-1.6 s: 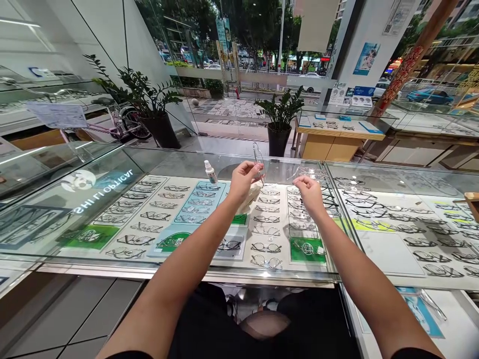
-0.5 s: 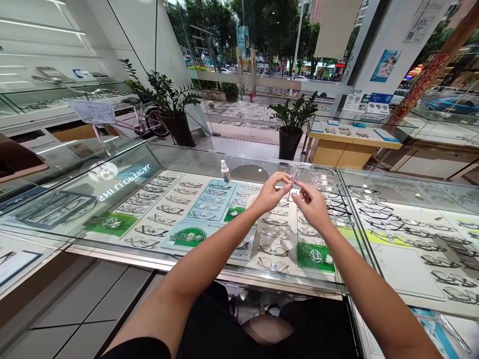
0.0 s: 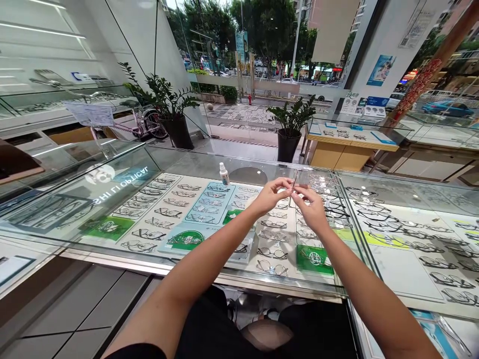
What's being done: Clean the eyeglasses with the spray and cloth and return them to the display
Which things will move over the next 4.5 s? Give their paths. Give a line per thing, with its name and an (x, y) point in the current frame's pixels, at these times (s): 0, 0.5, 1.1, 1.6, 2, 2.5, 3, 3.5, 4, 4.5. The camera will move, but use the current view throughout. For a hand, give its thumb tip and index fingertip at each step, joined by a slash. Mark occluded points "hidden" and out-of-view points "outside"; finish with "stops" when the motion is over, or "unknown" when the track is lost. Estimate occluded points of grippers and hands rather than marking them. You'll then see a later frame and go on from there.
thin-rimmed eyeglasses: (293, 188) (296, 188) (301, 187) (305, 186) (300, 188) (295, 189) (297, 190) (305, 183) (303, 185) (301, 188)
small white spray bottle: (224, 175) (224, 175) (222, 173) (241, 177) (267, 183) (275, 187) (279, 190) (251, 175) (233, 165) (231, 171)
left hand: (295, 191)/(290, 194) (293, 189)/(293, 193) (233, 172)/(219, 168) unknown
right hand: (293, 194)/(289, 189) (293, 194)/(292, 191) (299, 191)/(297, 192) (304, 188)/(301, 190) (299, 191)/(295, 192) (294, 193)/(292, 196) (298, 191)/(294, 193) (305, 186)/(301, 189) stops

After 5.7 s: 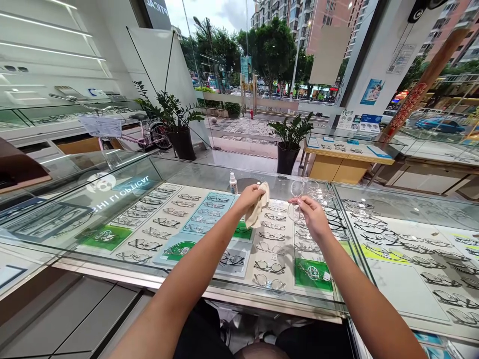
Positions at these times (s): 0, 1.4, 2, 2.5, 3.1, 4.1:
thin-rimmed eyeglasses: (297, 198) (301, 195) (312, 190) (304, 196) (306, 193) (287, 204)
beige cleaning cloth: (257, 205) (282, 211) (291, 224) (284, 230) (281, 220) (285, 198)
left hand: (266, 192)/(263, 194) (285, 200)/(287, 203) (293, 207)/(289, 213) (289, 206)/(287, 211) (286, 200)/(286, 205) (285, 191)/(279, 191)
right hand: (298, 200)/(293, 203) (302, 200)/(297, 201) (313, 199)/(307, 201) (307, 202)/(302, 206) (308, 199)/(302, 201) (286, 206)/(284, 211)

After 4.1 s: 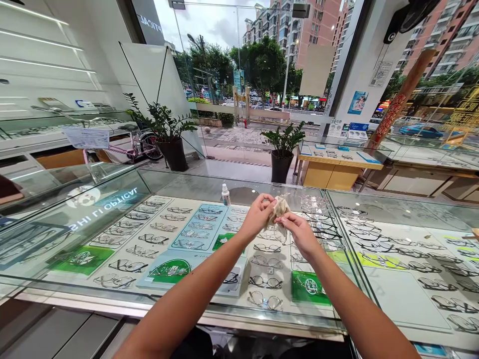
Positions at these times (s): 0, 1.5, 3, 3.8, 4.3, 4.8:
thin-rimmed eyeglasses: (281, 215) (279, 221) (277, 221) (274, 231) (271, 224) (278, 219)
beige cleaning cloth: (278, 211) (278, 215) (277, 213) (260, 252) (254, 256) (264, 256)
left hand: (279, 202)/(273, 202) (278, 204)/(282, 211) (277, 199)/(280, 213) (274, 229)/(269, 240) (281, 249)/(267, 240) (283, 247)/(274, 240)
right hand: (281, 218)/(278, 223) (282, 219)/(277, 223) (279, 222)/(274, 226) (293, 235)/(292, 243) (291, 233)/(293, 239) (297, 233)/(296, 238)

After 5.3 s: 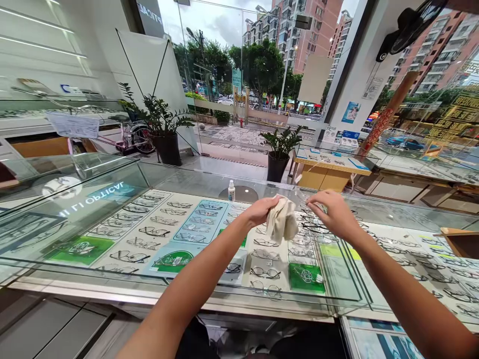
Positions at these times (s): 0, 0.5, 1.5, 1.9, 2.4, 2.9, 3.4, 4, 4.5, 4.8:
thin-rimmed eyeglasses: (301, 199) (298, 186) (288, 200) (291, 199) stops
left hand: (283, 197)/(285, 206) (283, 196)/(287, 207) (284, 211)/(277, 223) (289, 210)/(286, 215) (295, 214)/(294, 211) (290, 201)/(290, 209) (290, 203)/(290, 210) (292, 210)/(294, 206) (291, 205)/(293, 207) (293, 204)/(293, 209)
right hand: (309, 205)/(306, 208) (298, 189)/(292, 191) (290, 202)/(287, 204) (293, 199)/(289, 201) (294, 197)/(291, 198) (293, 198)/(290, 199) stops

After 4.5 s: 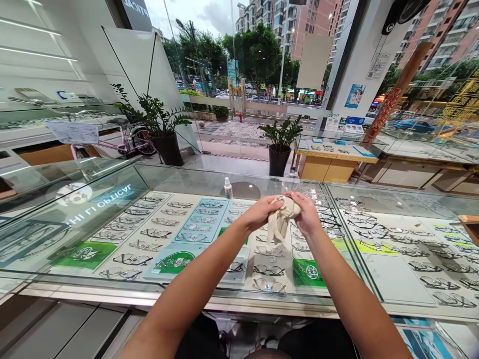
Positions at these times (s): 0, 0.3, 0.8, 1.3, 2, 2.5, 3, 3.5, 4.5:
thin-rimmed eyeglasses: (290, 192) (291, 192) (290, 190) (299, 188) (296, 189) (294, 187) (294, 187) (288, 191) (289, 192)
beige cleaning cloth: (281, 218) (280, 219) (279, 219) (276, 211) (273, 206) (278, 215) (280, 213) (278, 216) (276, 208)
left hand: (288, 203)/(292, 203) (291, 201)/(292, 206) (291, 205)/(292, 205) (278, 188)/(281, 199) (271, 183)/(276, 190) (280, 194)/(284, 201) (279, 198)/(285, 199) (278, 195)/(284, 197) (271, 191)/(274, 190)
right hand: (291, 194)/(288, 195) (288, 195)/(285, 196) (288, 195)/(285, 196) (303, 189)/(300, 190) (299, 191)/(297, 193) (295, 192)/(291, 192) (295, 191)/(292, 192) (291, 197)/(288, 196) (291, 197)/(289, 198)

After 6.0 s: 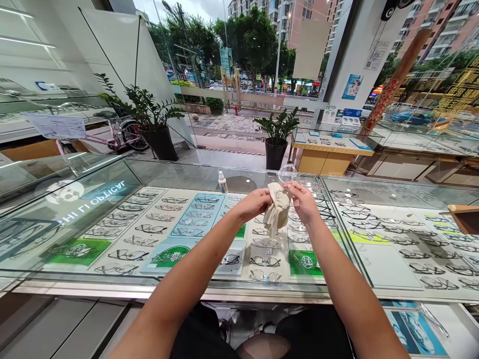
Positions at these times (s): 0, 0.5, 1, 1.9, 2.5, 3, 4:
thin-rimmed eyeglasses: (287, 182) (284, 183) (286, 183) (293, 180) (285, 183) (273, 191) (278, 183)
beige cleaning cloth: (276, 207) (278, 210) (275, 208) (271, 204) (255, 214) stops
left hand: (275, 205)/(279, 200) (285, 203)/(287, 199) (281, 190)/(285, 193) (266, 179)/(267, 191) (267, 197)/(257, 207) (274, 187)/(274, 179) (266, 178)/(271, 186)
right hand: (288, 186)/(284, 187) (286, 187)/(283, 189) (282, 188)/(279, 188) (293, 182)/(293, 182) (290, 188)/(288, 189) (282, 197)/(280, 202) (284, 188)/(283, 191)

